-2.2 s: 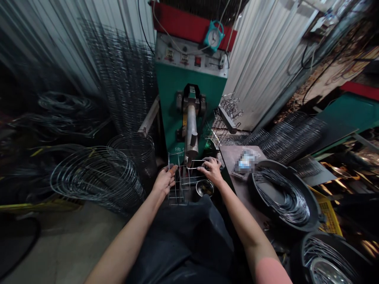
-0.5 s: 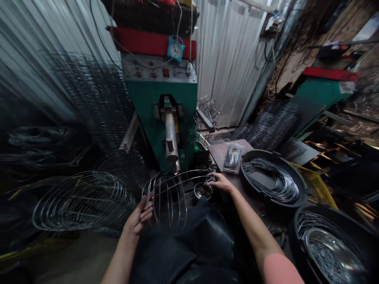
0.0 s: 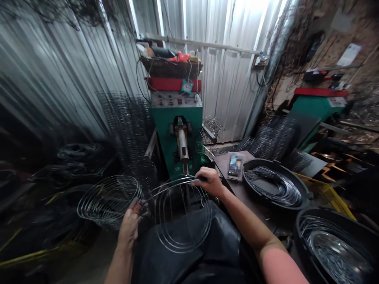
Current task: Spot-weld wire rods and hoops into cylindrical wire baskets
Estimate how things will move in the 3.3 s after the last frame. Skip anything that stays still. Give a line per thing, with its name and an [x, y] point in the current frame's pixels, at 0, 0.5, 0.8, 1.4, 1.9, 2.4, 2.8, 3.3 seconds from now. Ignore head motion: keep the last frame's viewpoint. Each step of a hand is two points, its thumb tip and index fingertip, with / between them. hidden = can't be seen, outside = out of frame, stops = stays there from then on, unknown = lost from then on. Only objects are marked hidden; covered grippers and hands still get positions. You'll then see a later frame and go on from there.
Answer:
wire basket with long arched hoops: [179, 213] [182, 245] [177, 247] [185, 237] [180, 231] [188, 244] [186, 246] [189, 243]
left hand: [144, 201]/[143, 196] [170, 181]/[170, 177] [167, 195]/[167, 189] [174, 271]/[173, 280] [157, 188]/[156, 174] [178, 188]/[179, 184] [176, 191]/[178, 187] [176, 189]/[182, 185]
right hand: [190, 184]/[196, 183] [193, 178]/[196, 184] [193, 185]/[197, 190] [190, 184]/[186, 191] [186, 196]/[180, 198] [199, 186]/[195, 186] [193, 189]/[189, 185] [196, 189]/[191, 186]

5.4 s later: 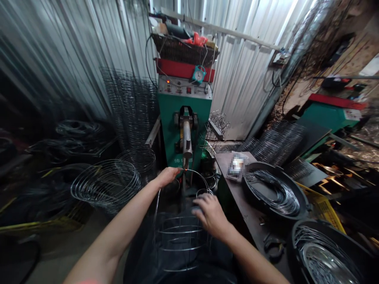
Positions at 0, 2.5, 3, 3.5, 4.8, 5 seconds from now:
wire basket with long arched hoops: [180, 225] hidden [169, 221] [177, 203] [170, 204] [170, 204]
small metal clip: hidden hidden hidden hidden [206, 184] [198, 180]

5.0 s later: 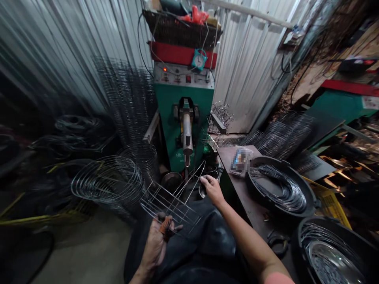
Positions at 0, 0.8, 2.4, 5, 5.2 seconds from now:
wire basket with long arched hoops: [171, 204] [169, 198] [170, 194] hidden [175, 206]
small metal clip: [200, 178] [191, 172] hidden hidden hidden
left hand: [171, 218]/[165, 216] [165, 206]/[161, 208] [166, 197]/[164, 197] unknown
right hand: [200, 177]/[200, 183] [192, 172]/[192, 176] [190, 196]/[187, 196] outside [293, 232]/[290, 231]

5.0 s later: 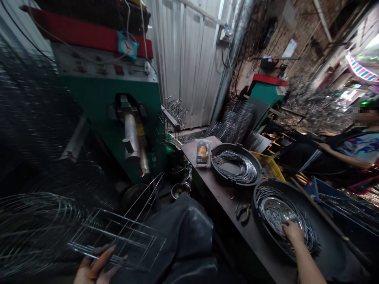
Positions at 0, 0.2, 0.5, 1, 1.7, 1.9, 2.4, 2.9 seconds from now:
wire basket with long arched hoops: hidden [130, 227] [124, 236] [125, 229] [127, 222] [128, 220] [128, 214] [121, 218]
small metal clip: hidden hidden hidden [164, 184] [148, 178] [148, 176] [146, 174] hidden
right hand: [283, 221]/[284, 225] [249, 200]/[248, 199] [192, 219]/[193, 221] [164, 184]/[168, 190] [147, 177]/[151, 183] [147, 175]/[150, 181] [146, 176]/[150, 181] [146, 207]/[146, 211]

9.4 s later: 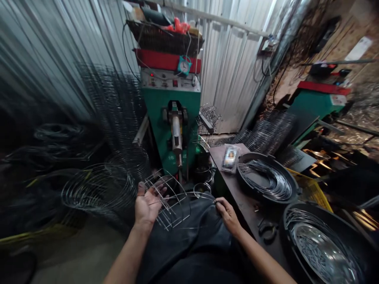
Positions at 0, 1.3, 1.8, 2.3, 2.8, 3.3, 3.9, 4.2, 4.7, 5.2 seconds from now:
curved wire basket frame: [166, 201] [162, 207] [163, 207] [163, 210] [163, 212] [155, 201] [170, 189] [170, 186] [171, 183] [171, 182]
curved wire rod: [198, 195] [173, 201] [171, 202] [168, 203] [167, 202] [203, 171] [191, 171] [187, 171] [187, 168] [187, 167]
curved wire rod: [198, 196] [172, 207] [170, 205] [168, 206] [166, 205] [166, 200] [180, 189] [179, 186] [179, 183] [179, 181]
left hand: [142, 184]/[158, 184] [149, 193]/[160, 193] [165, 202]/[162, 198] [165, 204]/[161, 205] [162, 204]/[159, 205] [150, 190]/[145, 192] [168, 182]/[164, 182] [169, 178]/[164, 180] [169, 174]/[165, 176] [170, 172]/[166, 173]
right hand: [216, 204]/[212, 206] [188, 201]/[188, 201] [178, 205]/[182, 205] [176, 208]/[178, 208] [177, 206]/[178, 206] [208, 172]/[207, 172] [198, 171]/[196, 171] [193, 170]/[191, 171] [193, 166]/[191, 167] [193, 165]/[192, 167]

